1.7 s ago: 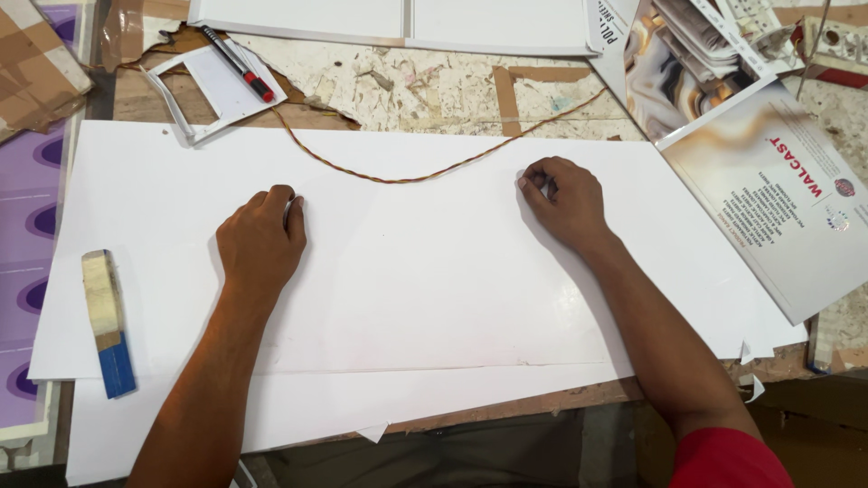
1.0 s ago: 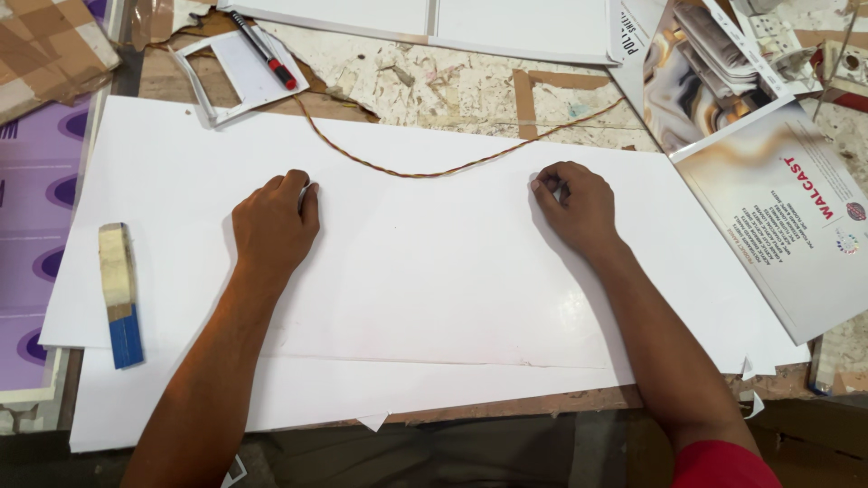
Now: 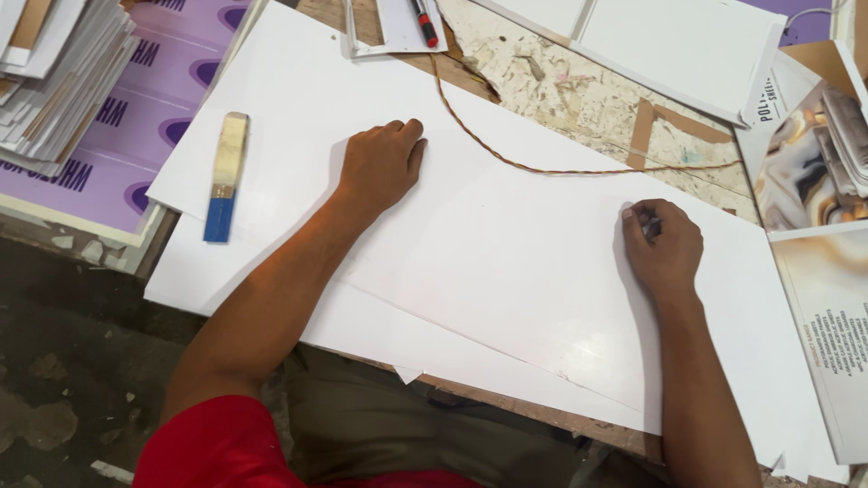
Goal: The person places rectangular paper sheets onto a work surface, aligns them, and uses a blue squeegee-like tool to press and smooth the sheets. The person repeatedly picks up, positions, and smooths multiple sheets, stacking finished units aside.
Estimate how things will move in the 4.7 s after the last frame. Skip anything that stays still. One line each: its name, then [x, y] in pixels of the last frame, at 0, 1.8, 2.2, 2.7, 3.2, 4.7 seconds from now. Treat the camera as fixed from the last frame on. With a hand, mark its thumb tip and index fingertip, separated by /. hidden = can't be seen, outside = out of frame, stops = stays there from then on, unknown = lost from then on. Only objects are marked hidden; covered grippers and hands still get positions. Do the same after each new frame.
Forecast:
left hand: [421, 142]/[412, 142] [391, 121]/[391, 125] [397, 99]/[396, 100] [414, 94]/[406, 102] [425, 95]/[417, 106] [429, 99]/[420, 110]

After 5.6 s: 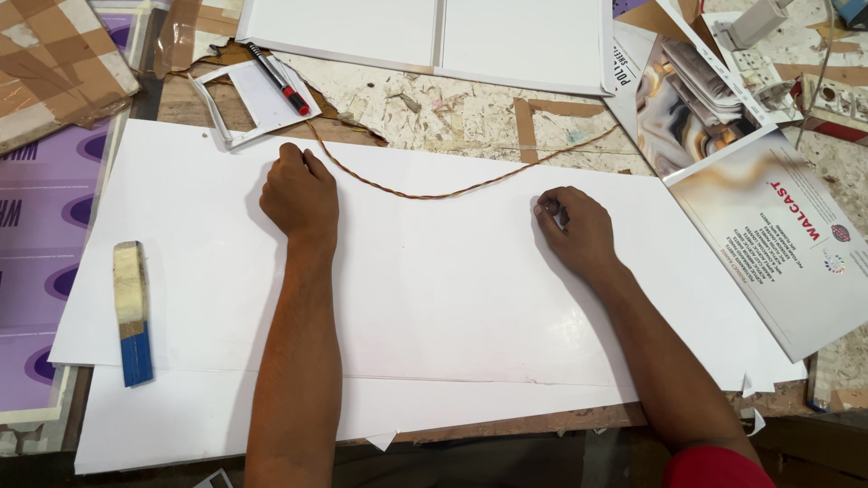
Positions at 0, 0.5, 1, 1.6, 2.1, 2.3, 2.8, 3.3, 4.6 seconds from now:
right hand: [539, 210]/[546, 202] [538, 210]/[545, 201] [538, 209]/[545, 201] [538, 209]/[545, 201] [538, 208]/[544, 201] [538, 209]/[544, 202] [537, 209]/[544, 201] [538, 209]/[544, 202] [555, 191]/[552, 190]

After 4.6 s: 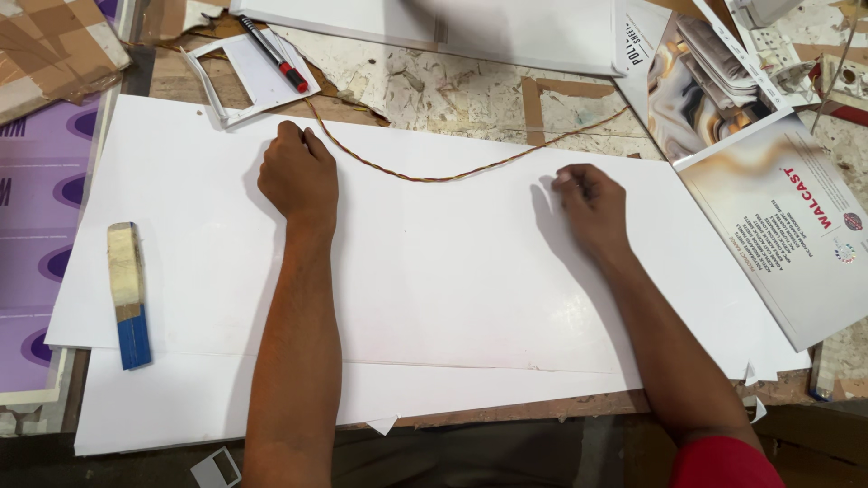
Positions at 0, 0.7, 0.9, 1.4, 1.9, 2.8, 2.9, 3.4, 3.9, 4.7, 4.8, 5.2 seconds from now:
blue squeegee tool with cream tape: [129, 296] [129, 296] [129, 296] [129, 296] [129, 296] [129, 296] [129, 296] [72, 281] [127, 331] [164, 246] [165, 244] [182, 205]
white two-panel cover with folded edges: [454, 11] [430, 29] [419, 29] [437, 82] [452, 207] [460, 270] [450, 271] [379, 251] [428, 245] [417, 265] stops
small white card with cut-out window: [251, 76] [251, 76] [251, 76] [251, 76] [251, 76] [184, 89] [177, 99] [125, 145] [125, 145] hidden hidden hidden
black and red pen-shaped cutter: [275, 56] [275, 56] [275, 56] [275, 56] [275, 56] [193, 83] [193, 81] [216, 62] hidden hidden hidden hidden
left hand: [308, 135]/[305, 150] [313, 140]/[310, 145] [311, 147]/[309, 145] [281, 132]/[284, 143] [113, 137]/[146, 153] [169, 104]/[159, 95] [140, 103]/[131, 94] [78, 255]/[42, 277] [154, 325]/[172, 307] unknown
right hand: [562, 177]/[558, 176] [526, 108]/[556, 109] [517, 95]/[549, 103] [580, 101]/[588, 129] [554, 189]/[578, 204] [532, 232]/[560, 221] [522, 229]/[553, 223] [390, 214]/[390, 166] [352, 246]/[345, 194] [271, 263]/[272, 190] [271, 262]/[272, 188] [262, 264]/[266, 188]

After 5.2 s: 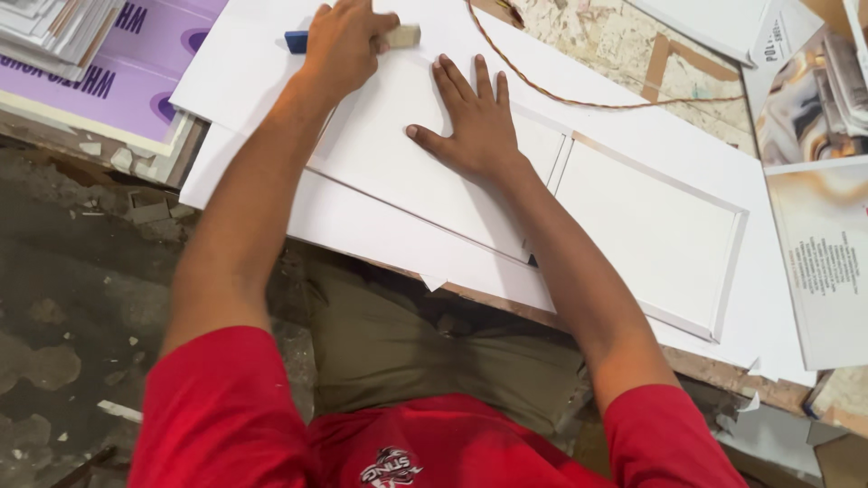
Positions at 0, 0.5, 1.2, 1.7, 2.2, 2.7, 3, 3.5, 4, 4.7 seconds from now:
blue squeegee tool with cream tape: [353, 39] [257, 64] [362, 199] [395, 211] [381, 195] [463, 233] [519, 164] [337, 85] [421, 117] [514, 169]
white two-panel cover with folded edges: [549, 197] [522, 189] [515, 187] [512, 182] [515, 186] [531, 206] [527, 201] [531, 199] [515, 197] [431, 134]
left hand: [378, 26]/[391, 15] [295, 60]/[311, 39] [386, 189]/[387, 161] [421, 179]/[412, 171] [397, 161]/[390, 166] [465, 237]/[463, 214] [528, 156]/[527, 112] [346, 82]/[345, 92] [409, 123]/[408, 65] [382, 64]/[386, 21]
right hand: [408, 128]/[439, 57] [397, 95]/[445, 34] [391, 89]/[439, 26] [391, 85]/[433, 30] [401, 83]/[436, 38] [515, 110]/[520, 85] [563, 145]/[558, 129] [565, 151]/[565, 135] [684, 191]/[744, 191] [609, 238]/[640, 201]

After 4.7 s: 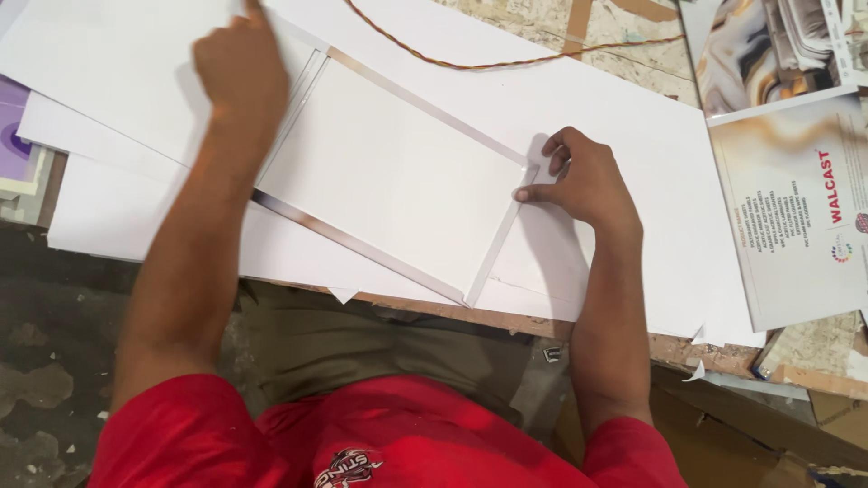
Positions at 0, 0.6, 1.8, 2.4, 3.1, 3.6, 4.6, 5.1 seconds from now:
blue squeegee tool with cream tape: [391, 141] [484, 175] [389, 259] [267, 193] [468, 267] [496, 208] [526, 151] [476, 254]
white two-panel cover with folded edges: [292, 122] [277, 116] [277, 131] [269, 140] [285, 120] [347, 136] [336, 129] [339, 136]
left hand: [251, 45]/outside [478, 172]/[492, 125] [390, 274]/[387, 225] [280, 215]/[271, 160] [464, 272]/[459, 232] [507, 228]/[534, 228] [552, 163]/[579, 152] [505, 293]/[523, 270]
right hand: [517, 202]/[548, 155] [524, 194]/[552, 168] [507, 216]/[529, 144] [506, 214]/[526, 141] [509, 195]/[538, 129] [479, 302]/[507, 281] [503, 276]/[552, 276] [502, 286]/[556, 239]

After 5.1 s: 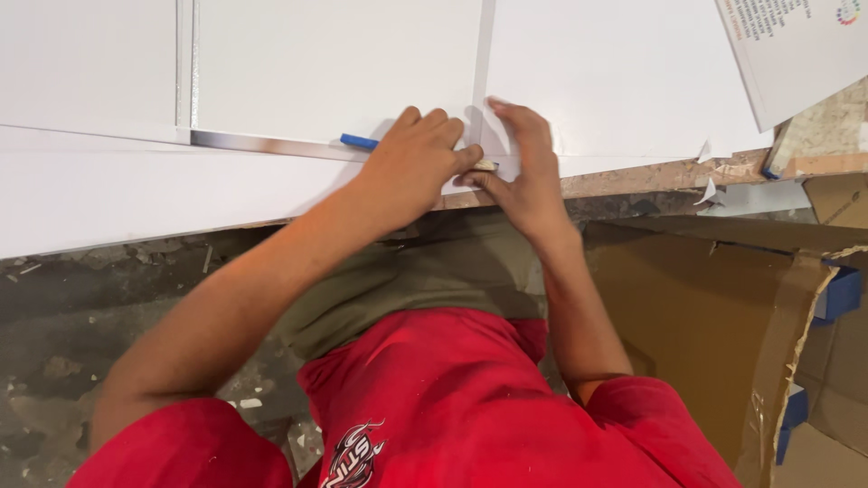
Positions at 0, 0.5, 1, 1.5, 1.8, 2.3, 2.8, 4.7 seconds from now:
blue squeegee tool with cream tape: [419, 153] [412, 155] [430, 105] outside outside [422, 139] [324, 156] outside
white two-panel cover with folded edges: [189, 54] [195, 34] [181, 36] [171, 39] [169, 27] [159, 54] [159, 54] outside
left hand: [464, 185]/[475, 154] [441, 179]/[472, 154] [456, 115]/[486, 95] outside [480, 9]/[486, 0] [464, 181]/[470, 155] [352, 185]/[375, 164] outside
right hand: [461, 179]/[500, 104] [471, 195]/[519, 111] [455, 196]/[471, 160] [461, 186]/[467, 169] [465, 181]/[494, 167] [449, 198]/[480, 96] [440, 222]/[462, 109] [518, 2]/outside

